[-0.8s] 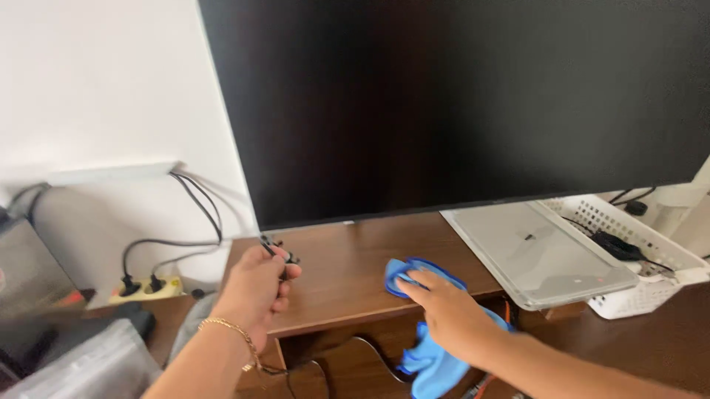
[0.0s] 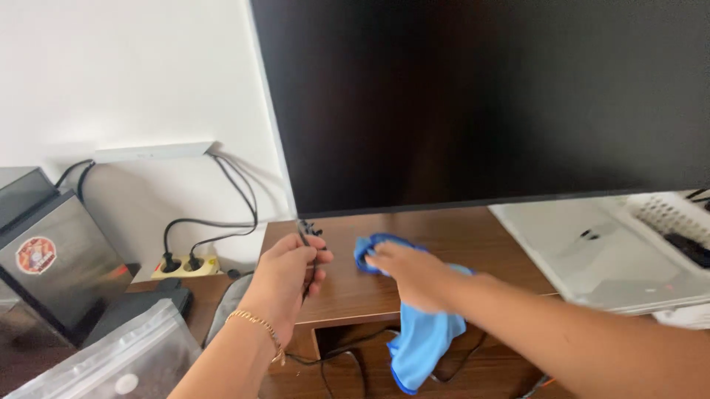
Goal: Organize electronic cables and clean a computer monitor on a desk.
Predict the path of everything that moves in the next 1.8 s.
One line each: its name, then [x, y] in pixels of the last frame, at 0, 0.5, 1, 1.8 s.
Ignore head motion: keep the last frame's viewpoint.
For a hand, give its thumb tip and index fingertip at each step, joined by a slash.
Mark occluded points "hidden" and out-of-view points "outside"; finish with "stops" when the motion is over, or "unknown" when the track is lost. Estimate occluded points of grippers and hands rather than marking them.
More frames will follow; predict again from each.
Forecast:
blue cleaning cloth: [419, 316] [513, 357] outside outside
black cable with clip adapter: [307, 235] [313, 255] [426, 331] [448, 356]
left hand: [310, 252]/[319, 246] [315, 274]/[325, 268] [385, 294]/[383, 335] [402, 321]/[409, 356]
right hand: [407, 277]/[367, 256] [509, 306]/[477, 278] outside [539, 331]/[525, 327]

